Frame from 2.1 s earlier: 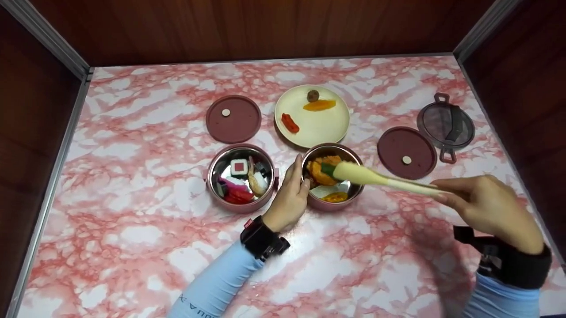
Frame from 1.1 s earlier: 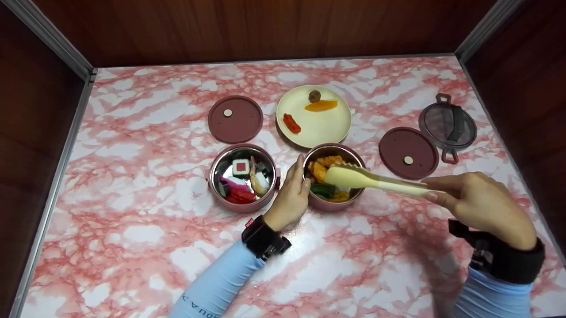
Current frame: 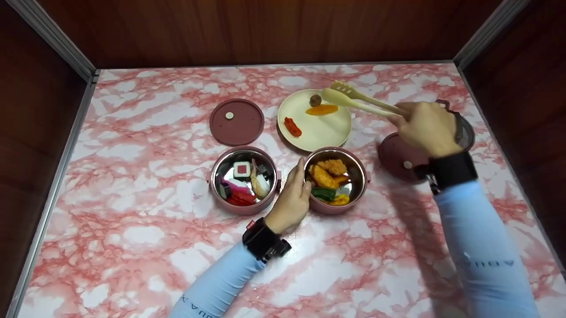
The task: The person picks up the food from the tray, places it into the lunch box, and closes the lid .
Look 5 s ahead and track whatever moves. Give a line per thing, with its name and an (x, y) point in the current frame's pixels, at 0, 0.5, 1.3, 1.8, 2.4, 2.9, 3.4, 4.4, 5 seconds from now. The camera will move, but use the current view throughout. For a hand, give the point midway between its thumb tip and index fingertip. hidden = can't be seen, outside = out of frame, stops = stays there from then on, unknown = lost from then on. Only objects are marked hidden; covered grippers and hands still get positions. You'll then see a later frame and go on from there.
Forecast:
pale yellow tongs: (367, 102) (352, 105) (356, 100) (389, 110) (398, 165) (393, 171) (400, 150) (346, 125) (334, 132)
right hand: (393, 113) (373, 110) (380, 105) (416, 109) (436, 162) (427, 165) (436, 151) (372, 130) (357, 136)

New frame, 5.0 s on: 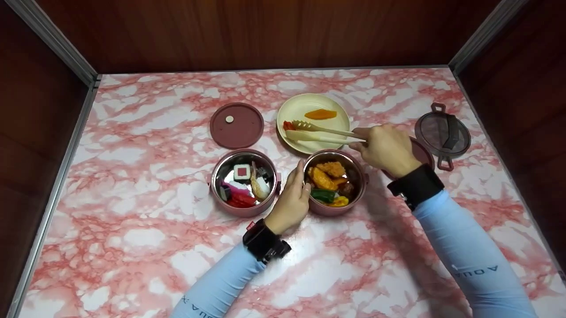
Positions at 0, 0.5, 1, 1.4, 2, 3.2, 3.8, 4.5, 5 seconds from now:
pale yellow tongs: (333, 135) (333, 134) (358, 128) (390, 147) (403, 181) (399, 174) (397, 172) (405, 157) (398, 132)
red toy food piece: (289, 127) (288, 127) (302, 116) (326, 134) (336, 170) (339, 192) stops
right hand: (355, 138) (358, 139) (382, 132) (423, 149) (436, 185) (435, 162) (431, 161) (442, 152) (432, 131)

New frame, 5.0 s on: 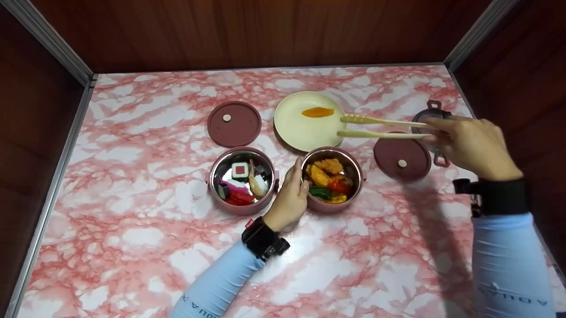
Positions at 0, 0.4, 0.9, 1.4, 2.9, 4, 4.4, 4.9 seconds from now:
pale yellow tongs: (394, 129) (381, 113) (364, 107) (362, 111) (397, 171) (391, 175) (386, 143) (351, 115)
orange toy food slice: (317, 112) (317, 112) (317, 112) (313, 111) (331, 163) (326, 167) stops
right hand: (428, 127) (409, 113) (390, 104) (385, 109) (432, 172) (421, 176) (419, 147) (377, 116)

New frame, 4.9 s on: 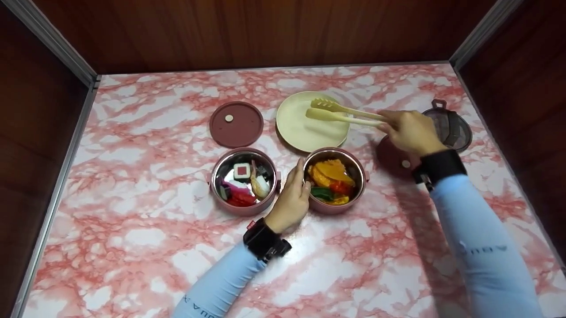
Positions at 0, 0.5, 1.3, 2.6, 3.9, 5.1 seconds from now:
pale yellow tongs: (354, 116) (340, 112) stops
maroon lid with white valve: (401, 158) (401, 158) (401, 158) (401, 158) (396, 137) (255, 166)
left hand: (310, 167) (310, 166) (309, 167) (310, 166) (304, 157) (232, 153)
right hand: (380, 116) (362, 113) (358, 103) (437, 157) (425, 138) (292, 155)

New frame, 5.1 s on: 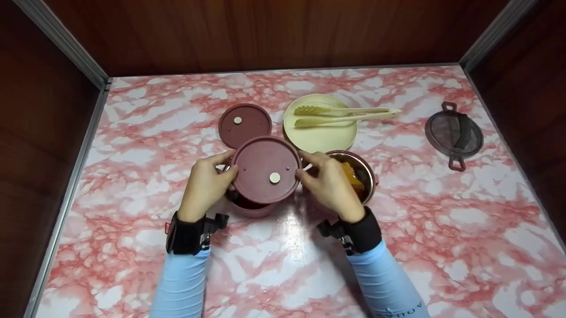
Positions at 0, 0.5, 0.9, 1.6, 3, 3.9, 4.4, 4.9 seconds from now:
maroon lid with white valve: (266, 170) (255, 177) stops
left hand: (242, 155) (231, 163) (231, 167) (230, 166) (242, 175) (245, 175) (247, 181) (248, 181)
right hand: (302, 158) (287, 166) (285, 170) (284, 169) (271, 176) stops

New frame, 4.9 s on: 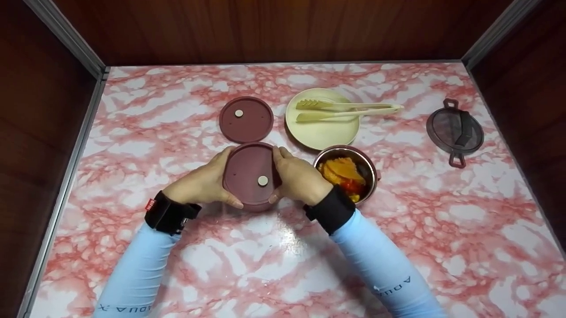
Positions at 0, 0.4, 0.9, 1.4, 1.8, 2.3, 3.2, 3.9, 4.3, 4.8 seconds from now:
maroon lid with white valve: (246, 119) (246, 119) (246, 119) (246, 119) (246, 119) (246, 119) (248, 120) (269, 108) (318, 142) (349, 166)
left hand: (250, 175) (250, 167) (242, 156) (241, 155) (240, 157) (236, 148) (230, 118) (245, 102) (292, 129) (326, 152)
right hand: (276, 170) (277, 162) (286, 159) (286, 162) (286, 165) (292, 151) (383, 137) (389, 133) (387, 136) (383, 151)

